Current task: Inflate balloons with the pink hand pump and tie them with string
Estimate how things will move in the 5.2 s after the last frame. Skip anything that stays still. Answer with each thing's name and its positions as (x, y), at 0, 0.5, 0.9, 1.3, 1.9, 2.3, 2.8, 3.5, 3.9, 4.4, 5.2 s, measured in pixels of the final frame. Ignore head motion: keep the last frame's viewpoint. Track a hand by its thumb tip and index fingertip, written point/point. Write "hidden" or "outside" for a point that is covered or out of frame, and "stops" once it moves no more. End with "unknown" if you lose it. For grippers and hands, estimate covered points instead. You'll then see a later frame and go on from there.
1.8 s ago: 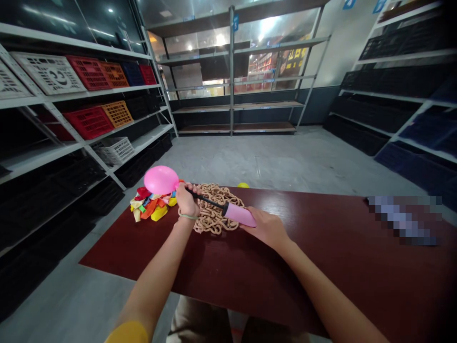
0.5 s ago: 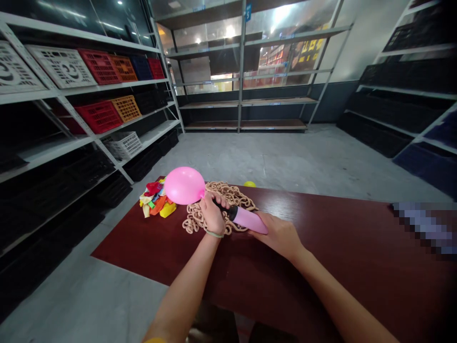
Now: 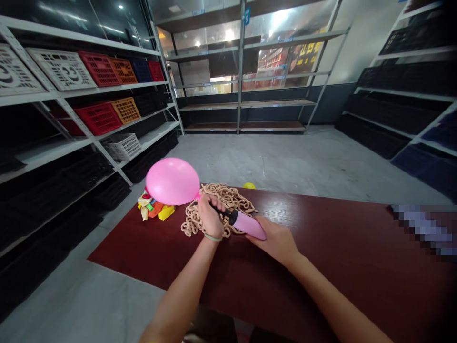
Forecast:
pink balloon: (173, 181) (158, 193) (180, 183) (156, 194) (157, 189) (185, 172) (162, 188) (149, 191) (172, 175) (155, 191) (158, 192)
pink and black hand pump: (241, 221) (247, 217) (240, 217) (248, 217) (253, 213) (240, 217) (242, 217) (240, 218) (239, 217) (234, 221) (238, 221)
left hand: (207, 192)/(209, 201) (189, 190)/(192, 197) (209, 190)/(213, 198) (192, 187)/(193, 194) (195, 186)/(197, 193) (212, 190)/(217, 198) (199, 189)/(204, 195) (189, 190)/(194, 198) (203, 190)/(209, 199) (199, 194)/(205, 200) (205, 193)/(208, 201)
right hand: (250, 233)/(252, 217) (261, 228)/(264, 215) (254, 229)/(255, 215) (262, 226)/(265, 214) (269, 221)/(270, 209) (249, 229)/(253, 214) (254, 227)/(257, 213) (254, 228)/(257, 213) (253, 228)/(255, 213) (244, 234)/(248, 217) (247, 232)/(251, 217)

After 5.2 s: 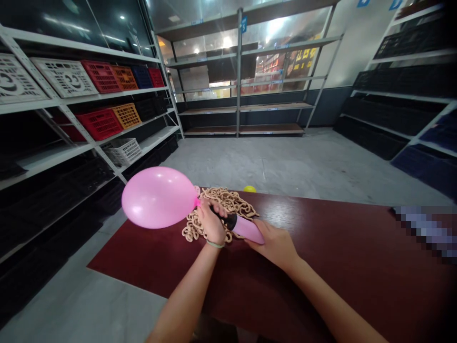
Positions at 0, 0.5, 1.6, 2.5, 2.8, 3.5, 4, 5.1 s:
pink balloon: (159, 197) (140, 214) (149, 169) (212, 175) (220, 176) (224, 178) (219, 181) (238, 179)
pink and black hand pump: (239, 226) (250, 222) (289, 236) (267, 226) stops
left hand: (206, 197)/(209, 206) (189, 196)/(191, 202) (187, 190)/(192, 198) (219, 209)/(217, 221) (221, 210)/(219, 221) (225, 213)/(222, 223) (223, 214)/(220, 223) (214, 201)/(212, 215)
right hand: (249, 237)/(252, 221) (265, 228)/(266, 214) (279, 227)/(280, 211) (277, 232)/(274, 212) (274, 232)/(271, 211) (264, 229)/(259, 210) (226, 209)/(203, 207) (222, 205)/(214, 203)

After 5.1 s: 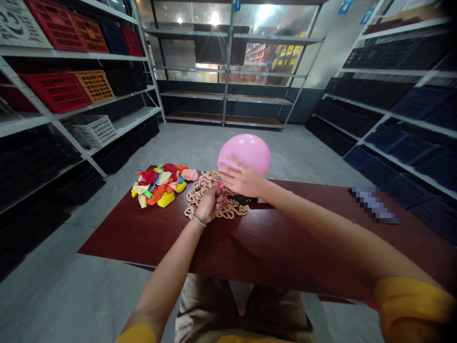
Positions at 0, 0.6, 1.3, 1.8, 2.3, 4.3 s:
pink balloon: (245, 160) (250, 156) (225, 159) (245, 169) (246, 174) (228, 149)
piece of beige string: hidden hidden hidden (234, 196) (227, 151) (213, 180)
left hand: (221, 181)/(219, 194) (227, 191)/(225, 191) (224, 188)/(221, 191) (222, 187)/(221, 189) (223, 188)/(222, 191) (209, 178)/(209, 179)
right hand: (228, 184)/(220, 183) (235, 182)/(222, 182) (238, 209)/(234, 207) (242, 195)/(237, 195) (232, 136)/(234, 140) unknown

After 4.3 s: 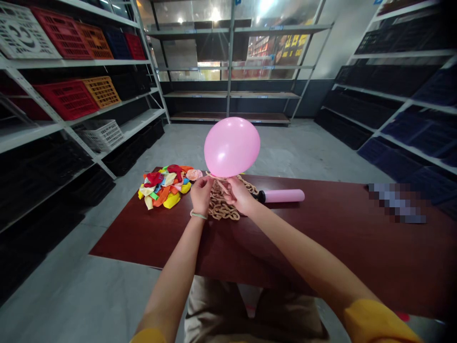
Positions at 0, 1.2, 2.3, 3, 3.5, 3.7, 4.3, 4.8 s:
pink balloon: (232, 148) (233, 165) (252, 173) (247, 173) (241, 168) (244, 170) (245, 168) (248, 170)
piece of beige string: (218, 180) (229, 179) (223, 181) (222, 183) (222, 184) (221, 185) (236, 196) (235, 195)
left hand: (213, 178)/(213, 180) (225, 188)/(228, 184) (234, 193)/(231, 200) (224, 182)/(227, 196) (224, 183)/(225, 191) (229, 186)/(229, 191) (243, 201)/(239, 202) (242, 202)/(239, 203)

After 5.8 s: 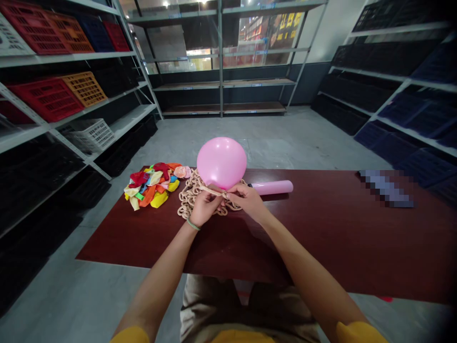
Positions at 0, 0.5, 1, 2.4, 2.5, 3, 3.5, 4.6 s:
pink balloon: (221, 163) (225, 162) (230, 163) (248, 144) (255, 131) (277, 127) hidden hidden
piece of beige string: (218, 192) (220, 191) (219, 188) (228, 171) (228, 156) (264, 148) hidden hidden
orange balloon: (148, 196) (148, 196) (148, 196) (148, 196) (148, 196) (148, 196) (148, 196) (172, 205)
left hand: (226, 196)/(224, 197) (222, 190)/(224, 190) (221, 187)/(220, 188) (228, 168)/(228, 166) (236, 162)/(232, 155) (220, 175)/(222, 172) (169, 193)/(172, 188) (170, 198)/(175, 195)
right hand: (227, 194)/(226, 196) (232, 191)/(231, 193) (233, 192)/(234, 191) (245, 185)/(243, 184) (249, 183)/(246, 183) (241, 188)/(237, 188) (206, 213)/(205, 214) (209, 214)/(207, 215)

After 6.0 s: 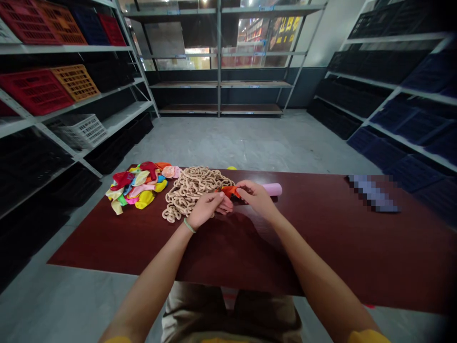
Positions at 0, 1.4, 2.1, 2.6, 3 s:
pink and black hand pump: (265, 190) (249, 184) (222, 196) (221, 196) (211, 197)
orange balloon: (230, 191) (167, 180) (157, 183) (169, 181) hidden
left hand: (224, 193)/(230, 203) (183, 178)/(179, 173) (178, 175)/(177, 171) (192, 176)/(191, 172) unknown
right hand: (237, 190)/(235, 190) (253, 194)/(251, 178) (231, 206)/(222, 188) (228, 206)/(220, 187) (217, 206)/(218, 187)

